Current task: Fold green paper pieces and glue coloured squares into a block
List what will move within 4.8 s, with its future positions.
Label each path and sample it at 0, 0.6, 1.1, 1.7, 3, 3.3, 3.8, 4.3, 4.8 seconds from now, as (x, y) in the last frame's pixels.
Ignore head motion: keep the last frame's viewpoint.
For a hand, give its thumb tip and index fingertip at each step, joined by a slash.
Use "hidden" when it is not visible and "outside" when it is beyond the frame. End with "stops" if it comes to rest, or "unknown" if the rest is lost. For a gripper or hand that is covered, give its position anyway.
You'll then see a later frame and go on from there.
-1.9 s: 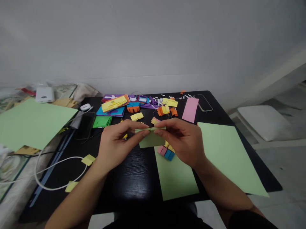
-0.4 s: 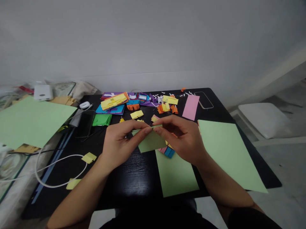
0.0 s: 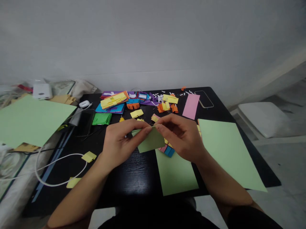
small folded light green paper: (151, 140) (152, 140) (155, 138) (156, 137) (153, 138) (151, 134) (152, 136) (148, 135) (151, 137)
left hand: (150, 128)/(150, 130) (151, 129)/(151, 129) (150, 129)/(151, 129) (147, 128)/(147, 128) (150, 130)/(152, 131) (147, 127)/(147, 127) (149, 129)/(149, 128) (143, 125)/(143, 124) (149, 128)/(150, 127)

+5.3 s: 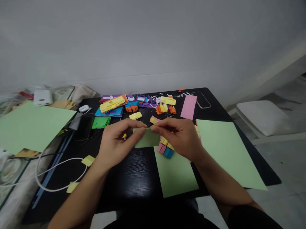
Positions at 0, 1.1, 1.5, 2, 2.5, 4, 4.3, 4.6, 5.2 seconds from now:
small folded light green paper: (148, 138) (148, 138) (151, 140) (153, 134) (148, 132) (148, 133) (147, 133) (147, 132) (147, 131)
left hand: (144, 129)/(145, 128) (143, 129)/(143, 130) (144, 131)/(144, 132) (143, 134)/(145, 116) (137, 121)/(138, 121) (144, 126)/(148, 128) (140, 123)/(141, 124) (138, 122)/(139, 123) (139, 118)/(138, 118)
right hand: (150, 128)/(149, 129) (152, 129)/(153, 132) (149, 131)/(149, 133) (152, 122)/(152, 121) (155, 122)/(151, 120) (150, 127)/(148, 128) (155, 122)/(156, 126) (153, 124)/(153, 121) (148, 142)/(150, 134)

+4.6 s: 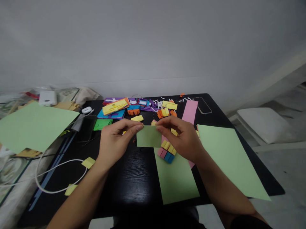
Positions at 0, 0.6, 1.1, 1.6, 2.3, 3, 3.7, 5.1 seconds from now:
small folded light green paper: (149, 136) (149, 135) (152, 134) (152, 135) (150, 139) (152, 143) (151, 146) (149, 149)
left hand: (141, 125)/(141, 126) (142, 122)/(140, 121) (148, 134)/(147, 133) (146, 131)/(143, 131) (142, 130)/(144, 128) (144, 133)/(149, 130) (148, 134)/(150, 129) (146, 134)/(146, 136)
right hand: (156, 128)/(155, 125) (150, 146)/(153, 138) (158, 127)/(159, 124) (158, 128)/(159, 126) (154, 134)/(161, 137) (155, 130)/(157, 127) (155, 131)/(155, 127) (148, 143)/(151, 133)

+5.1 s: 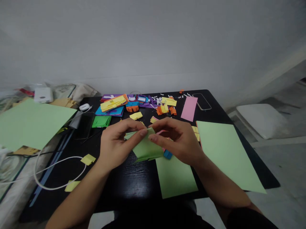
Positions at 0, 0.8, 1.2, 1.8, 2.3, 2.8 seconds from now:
small folded light green paper: (147, 145) (146, 144) (149, 139) (153, 141) (155, 142) (155, 139)
left hand: (145, 130)/(145, 132) (147, 129)/(147, 132) (145, 129)/(147, 127) (145, 132)/(148, 129) (149, 134)/(153, 131) (150, 134)/(152, 126)
right hand: (147, 140)/(150, 129) (146, 138)/(151, 134) (148, 136)/(152, 130) (153, 129)/(153, 124) (150, 138)/(157, 130) (150, 135)/(157, 127)

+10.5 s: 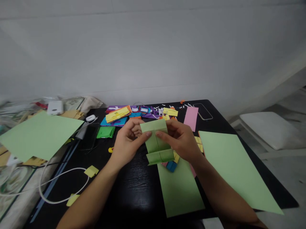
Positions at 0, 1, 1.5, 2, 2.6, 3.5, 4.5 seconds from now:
small folded light green paper: (157, 142) (153, 148) (154, 132) (154, 137) (151, 134) (150, 131) (144, 131)
left hand: (151, 132)/(145, 126) (144, 136)/(151, 133) (146, 137)/(151, 136) (149, 141)/(151, 143) (145, 136)/(146, 137) (145, 138)/(144, 129) (138, 134)/(138, 135)
right hand: (154, 135)/(156, 129) (158, 132)/(158, 129) (158, 133)/(155, 127) (162, 132)/(158, 128) (157, 145)/(155, 133) (156, 136)/(155, 137) (160, 138)/(166, 137)

